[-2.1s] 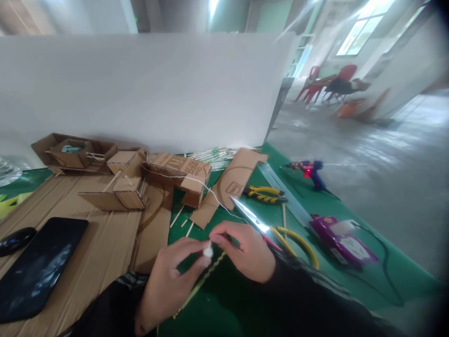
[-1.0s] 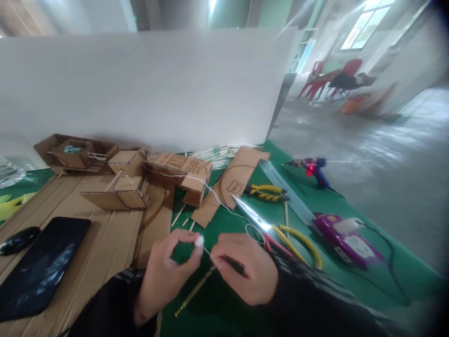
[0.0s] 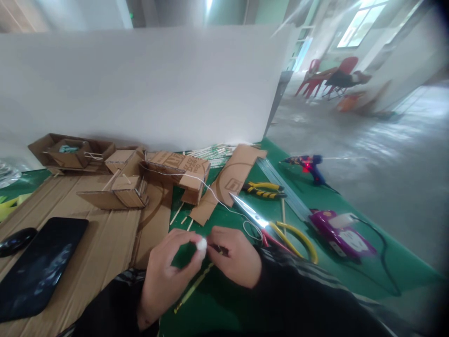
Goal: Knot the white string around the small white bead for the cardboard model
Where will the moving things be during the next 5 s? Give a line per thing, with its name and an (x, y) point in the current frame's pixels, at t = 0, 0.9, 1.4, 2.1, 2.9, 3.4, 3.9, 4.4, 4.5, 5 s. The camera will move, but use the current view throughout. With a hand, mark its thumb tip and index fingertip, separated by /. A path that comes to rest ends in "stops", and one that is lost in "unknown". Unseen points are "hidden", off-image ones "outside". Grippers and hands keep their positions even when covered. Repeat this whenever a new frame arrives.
small white bead: (201, 244) (194, 229) (212, 256) (206, 251) (206, 251) (208, 254) (204, 247) (201, 242) (199, 239) (205, 247)
left hand: (198, 247)/(201, 243) (192, 234)/(190, 229) (206, 259)/(211, 255) (201, 253)/(205, 248) (202, 256)/(202, 253) (205, 254)/(204, 256) (203, 251)/(208, 244) (199, 246)/(203, 235) (198, 244)/(204, 233) (202, 250)/(209, 249)
right hand: (206, 244)/(203, 253) (220, 254)/(221, 264) (216, 236)/(214, 243) (208, 247)/(205, 255) (215, 260)/(215, 269) (210, 241)/(208, 246) (208, 239)/(205, 247) (207, 248)/(206, 256) (209, 250)/(207, 258) (211, 251)/(211, 262)

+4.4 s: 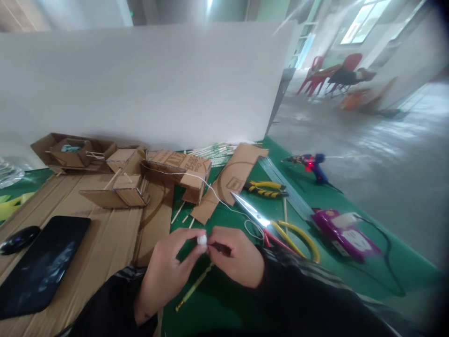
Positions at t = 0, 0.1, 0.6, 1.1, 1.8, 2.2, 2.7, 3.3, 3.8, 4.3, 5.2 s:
left hand: (200, 245)/(205, 234) (200, 243)/(205, 232) (203, 249)/(210, 248) (205, 250)/(210, 249) (206, 240)/(202, 224) (204, 244)/(209, 235) (201, 237)/(202, 228) (201, 238)/(195, 227) (205, 247)/(207, 239) (203, 245)/(206, 238) (202, 247)/(216, 244)
right hand: (208, 247)/(208, 255) (210, 249)/(209, 257) (213, 250)/(213, 261) (211, 236)/(210, 240) (209, 233)/(209, 236) (211, 228)/(209, 232) (208, 238)/(206, 243) (213, 243)/(206, 248) (215, 231)/(208, 234) (211, 233)/(206, 237) (209, 239)/(205, 242)

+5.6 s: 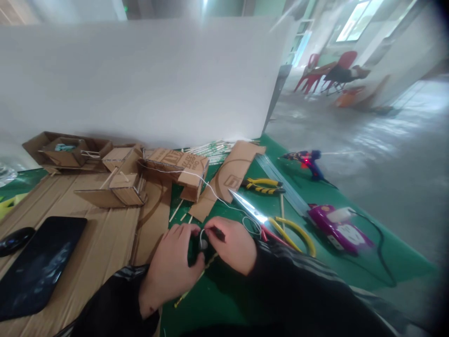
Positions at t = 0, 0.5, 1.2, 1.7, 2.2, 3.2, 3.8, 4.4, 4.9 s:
small white bead: (203, 244) (202, 234) (209, 231) (210, 225) (206, 230) (203, 268) (202, 255) (203, 221) (209, 211)
white string: (229, 206) (223, 201) (220, 200) (219, 201) (219, 201) (222, 203) (223, 202) (220, 194) (218, 191)
left hand: (196, 250)/(200, 235) (201, 236)/(202, 233) (201, 232)/(204, 228) (200, 240)/(210, 243) (195, 240)/(201, 247) (204, 248)/(204, 259) (203, 239)/(206, 258) (198, 214)/(201, 222) (201, 207)/(203, 214)
right hand: (209, 230)/(205, 233) (219, 226)/(211, 220) (211, 236)/(208, 230) (208, 224)/(205, 223) (207, 229)/(202, 228) (207, 264)/(209, 242) (202, 254)/(207, 231) (200, 229)/(200, 219) (209, 214)/(206, 214)

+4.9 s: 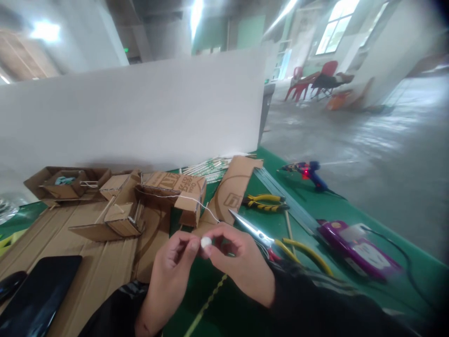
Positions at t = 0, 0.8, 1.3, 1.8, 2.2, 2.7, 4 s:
small white bead: (206, 242) (208, 242) (206, 260) (206, 250) (209, 240) stops
left hand: (198, 238)/(201, 245) (207, 253)/(211, 260) (200, 254)/(202, 257) (200, 240)/(202, 248) (207, 249)/(208, 264) (204, 254)/(208, 261) (207, 251)/(207, 263)
right hand: (206, 246)/(203, 246) (205, 245)/(207, 237) (202, 270)/(206, 260) (207, 252)/(199, 242) (210, 240)/(204, 238) (206, 248)/(212, 242) (211, 238)/(206, 237)

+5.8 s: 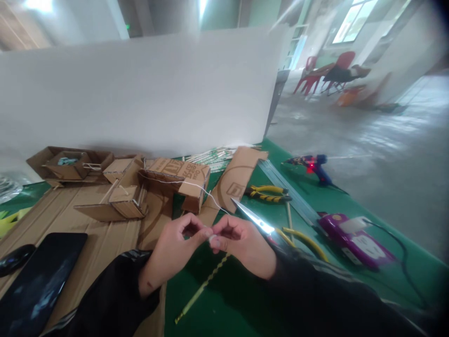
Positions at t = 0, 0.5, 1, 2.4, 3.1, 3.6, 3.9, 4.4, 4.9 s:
small white bead: (213, 240) (212, 232) (212, 228) (212, 236) (214, 241) (210, 234) (216, 223) (225, 214) (215, 229)
left hand: (210, 230)/(203, 233) (207, 225)/(208, 230) (209, 234)/(212, 229) (209, 237)/(207, 239) (209, 228)/(216, 235) (207, 225)/(209, 239) (198, 222)/(199, 235) (205, 229)/(198, 248) (208, 230)/(215, 226)
right hand: (209, 243)/(215, 236) (212, 235)/(214, 221) (213, 228)/(217, 223) (209, 243)/(211, 238) (213, 250)/(213, 234) (210, 239)/(210, 232) (215, 229)/(216, 221) (227, 219)/(221, 213) (216, 234)/(212, 227)

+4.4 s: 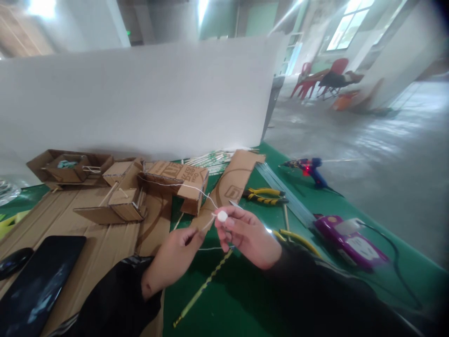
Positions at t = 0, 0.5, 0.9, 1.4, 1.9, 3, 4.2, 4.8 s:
small white bead: (222, 216) (212, 230) (215, 227) (210, 248) (210, 237) (211, 232) (210, 234) (214, 236)
left hand: (203, 231)/(197, 250) (206, 232)/(213, 228) (206, 243)/(208, 248) (208, 241)/(204, 243) (203, 229)/(200, 237) (208, 242)/(207, 249) (210, 239)/(204, 256) (210, 241)/(208, 252)
right hand: (225, 221)/(218, 215) (214, 235)/(209, 229) (211, 233)/(213, 229) (209, 254)/(211, 250) (212, 241)/(210, 236) (210, 237)/(214, 233) (211, 237)/(211, 233) (211, 244)/(214, 235)

